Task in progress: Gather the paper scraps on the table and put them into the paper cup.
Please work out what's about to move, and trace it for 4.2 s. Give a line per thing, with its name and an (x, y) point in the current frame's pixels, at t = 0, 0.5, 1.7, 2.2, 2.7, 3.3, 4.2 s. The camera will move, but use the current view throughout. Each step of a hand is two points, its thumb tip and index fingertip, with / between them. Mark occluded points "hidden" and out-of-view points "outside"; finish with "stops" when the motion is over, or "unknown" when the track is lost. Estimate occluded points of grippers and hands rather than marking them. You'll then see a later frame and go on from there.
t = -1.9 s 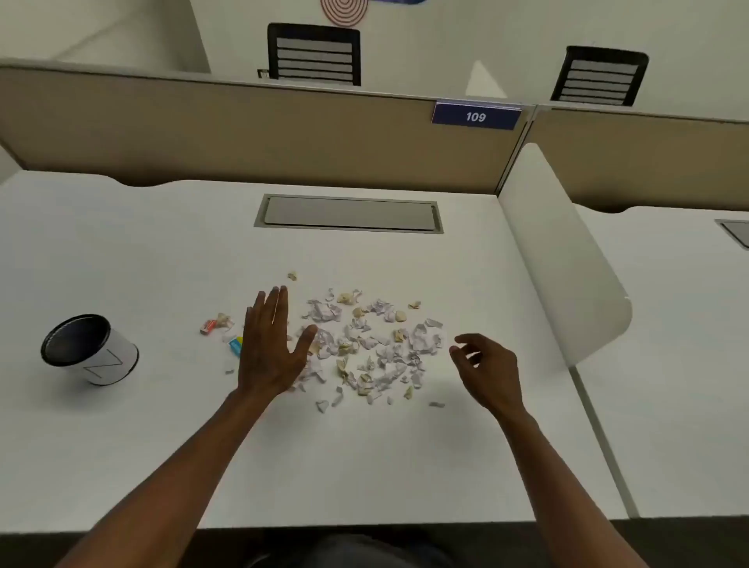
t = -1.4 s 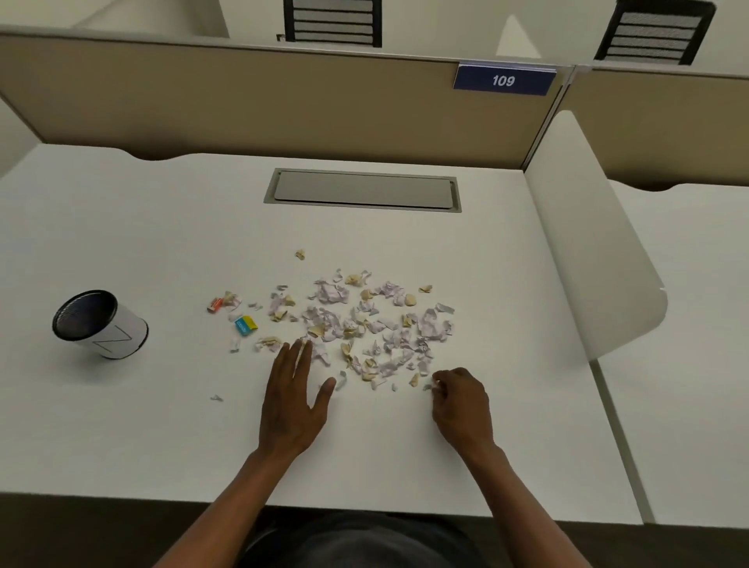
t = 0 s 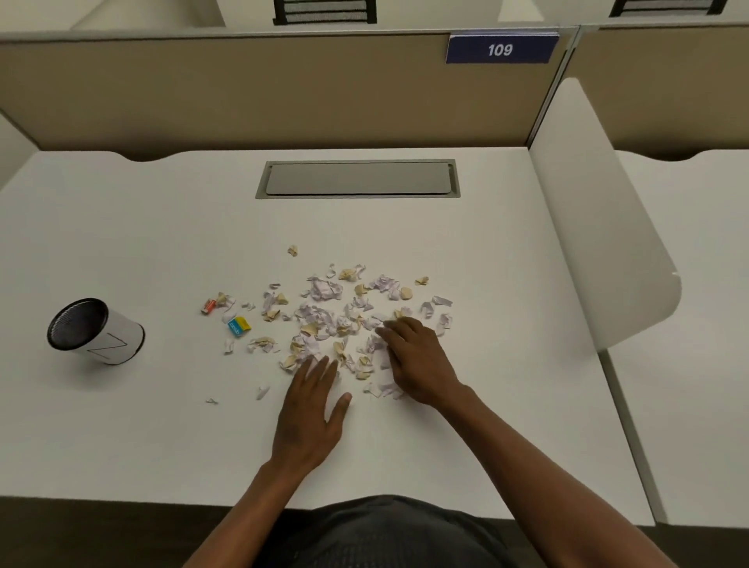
bunch of paper scraps: (377, 361) (398, 366) (384, 364) (370, 359) (278, 331) (63, 302) hidden
left hand: (348, 393)/(332, 358) (378, 389)/(361, 348) (383, 386)/(369, 336) (366, 372)/(361, 349) (262, 340)/(262, 324) (51, 317)/(43, 306) (45, 331)/(48, 308)
right hand: (395, 350)/(383, 329) (431, 356)/(422, 332) (378, 405)/(392, 331) (362, 374)/(368, 351) (256, 341)/(265, 324) (60, 324)/(63, 306) (97, 300)/(69, 291)

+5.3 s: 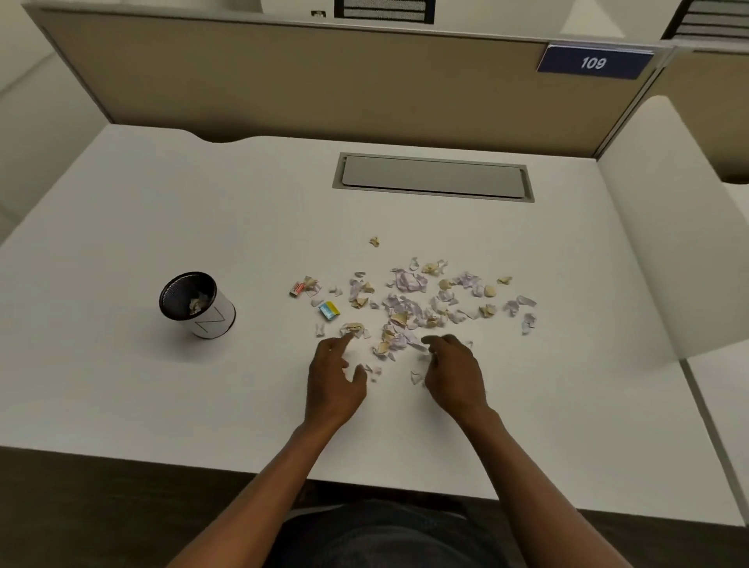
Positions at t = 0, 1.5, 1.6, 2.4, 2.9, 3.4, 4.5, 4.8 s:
bunch of white and yellow paper scraps: (396, 331) (399, 355) (395, 357) (381, 356) (401, 361) stops
left hand: (364, 366)/(351, 331) (369, 353)/(370, 325) (351, 348)/(350, 322) (354, 367)/(345, 335) (366, 366)/(361, 332) (370, 357)/(362, 324) (389, 394)/(385, 322) (390, 374)/(396, 326)
right hand: (439, 363)/(425, 338) (437, 351)/(419, 324) (436, 356)/(415, 332) (393, 340)/(382, 314) (446, 343)/(433, 325) (493, 372)/(490, 345) (404, 392)/(429, 328) (391, 390)/(412, 326)

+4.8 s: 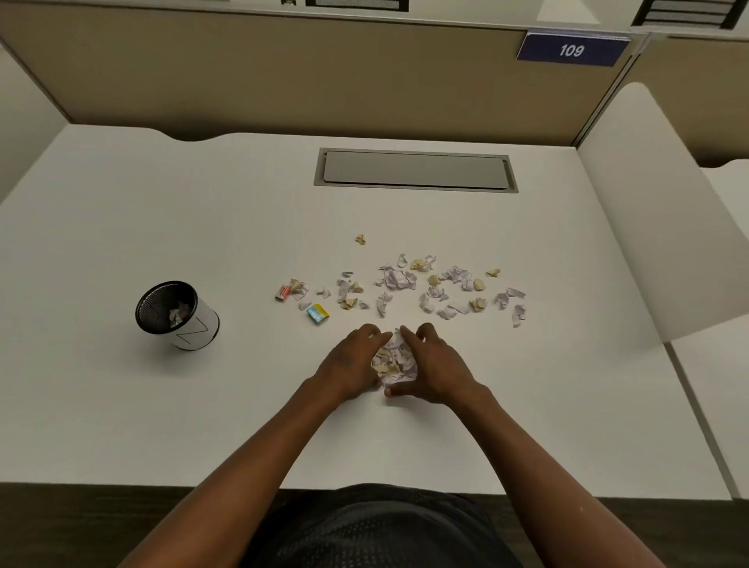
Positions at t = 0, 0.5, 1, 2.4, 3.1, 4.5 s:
bunch of white and yellow paper scraps: (394, 360) (389, 357) (352, 336) (169, 308) stops
bunch of multicolored paper scraps: (321, 300) (321, 300) (321, 300) (321, 300) (321, 300) (312, 332)
left hand: (384, 374)/(387, 326) (381, 368)/(379, 352) (339, 344)/(335, 328) (135, 319)/(143, 291) (280, 305)/(276, 284) (287, 347)/(282, 321)
right hand: (386, 391)/(404, 324) (388, 367)/(389, 349) (350, 351)/(344, 332) (155, 278)/(152, 274) (355, 341)/(349, 332) (323, 328)/(317, 308)

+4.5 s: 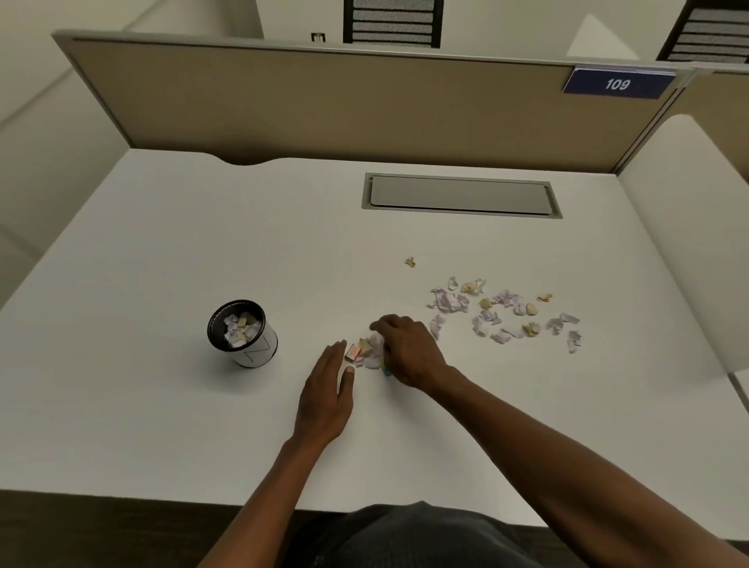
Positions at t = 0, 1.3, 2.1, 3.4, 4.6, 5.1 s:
bunch of multicolored paper scraps: (367, 353) (397, 372) (410, 372) (402, 375) (241, 309) (236, 328)
left hand: (347, 368)/(342, 341) (382, 378)/(371, 349) (406, 393)/(383, 348) (410, 393)/(403, 367) (238, 322)/(235, 323) (224, 338)/(217, 314)
right hand: (383, 349)/(375, 329) (437, 365)/(419, 348) (428, 398)/(434, 353) (406, 387)/(405, 367) (239, 325)/(244, 305) (243, 326)/(230, 290)

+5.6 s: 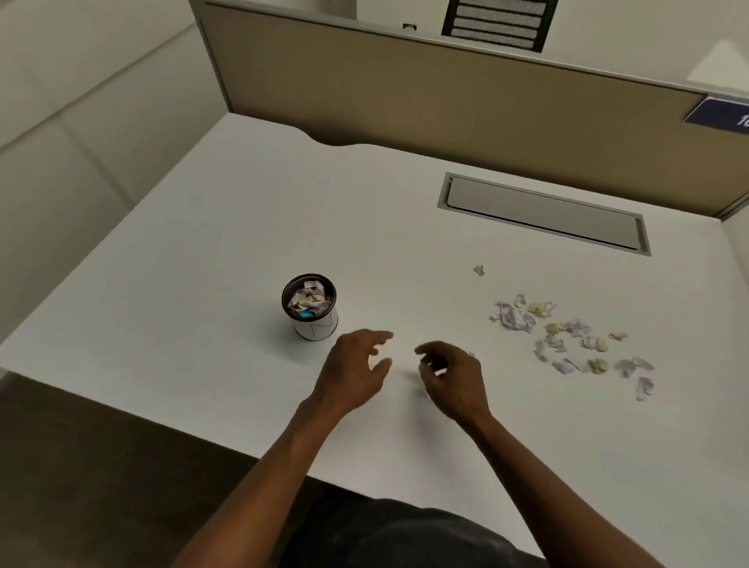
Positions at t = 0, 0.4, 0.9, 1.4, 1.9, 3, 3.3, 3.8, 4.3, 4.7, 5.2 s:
bunch of white paper scraps: (516, 319) (516, 319) (516, 319) (516, 319) (520, 374) (491, 377) (516, 388) (478, 381) (489, 387) (491, 383) (480, 381)
left hand: (390, 359)/(390, 334) (431, 397)/(431, 375) (472, 396)/(481, 374) (506, 343)/(502, 321) (533, 356)/(524, 333) (486, 358)/(488, 338) (488, 390)/(491, 366) (458, 393)/(455, 358) (465, 410)/(456, 354) (489, 401)/(484, 351) (479, 390)/(475, 392)
right hand: (426, 365)/(415, 355) (483, 382)/(477, 348) (584, 407)/(580, 372) (558, 421)/(543, 376) (593, 399)/(587, 364) (520, 392)/(501, 368) (567, 413)/(552, 382) (502, 372)/(493, 338) (513, 415)/(542, 358) (497, 411)/(504, 363) (484, 389)/(481, 384)

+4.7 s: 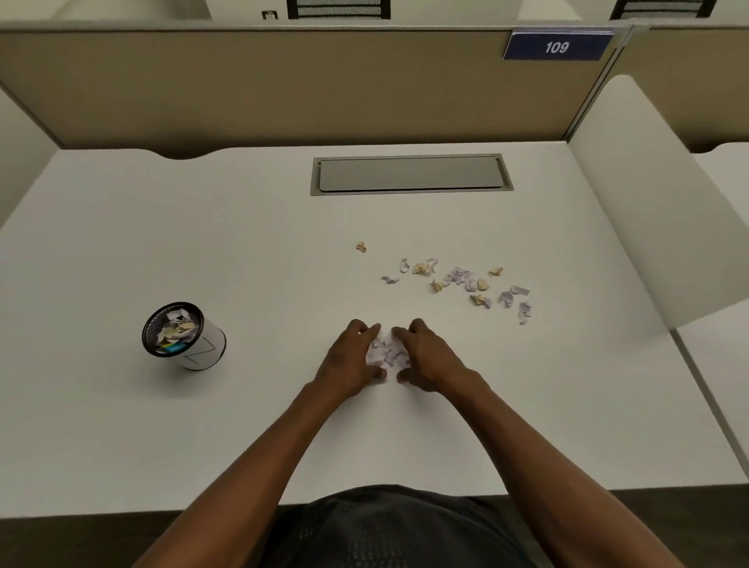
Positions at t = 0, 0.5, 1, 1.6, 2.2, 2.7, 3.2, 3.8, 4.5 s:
bunch of white paper scraps: (387, 354) (375, 355) (324, 323) (169, 324) (166, 328) (164, 328) (169, 326) (175, 331) (175, 331)
left hand: (387, 371)/(376, 325) (374, 365)/(373, 368) (325, 330)/(323, 325) (174, 330)/(168, 326) (154, 339)/(135, 308) (202, 378)/(165, 329) (199, 362)/(182, 331) (344, 364)/(324, 324) (430, 356)/(418, 315)
right hand: (398, 378)/(397, 330) (382, 362)/(379, 358) (328, 336)/(330, 328) (177, 331)/(182, 316) (176, 321)/(155, 296) (185, 361)/(175, 322) (196, 354)/(175, 328) (396, 352)/(403, 327) (505, 331)/(528, 305)

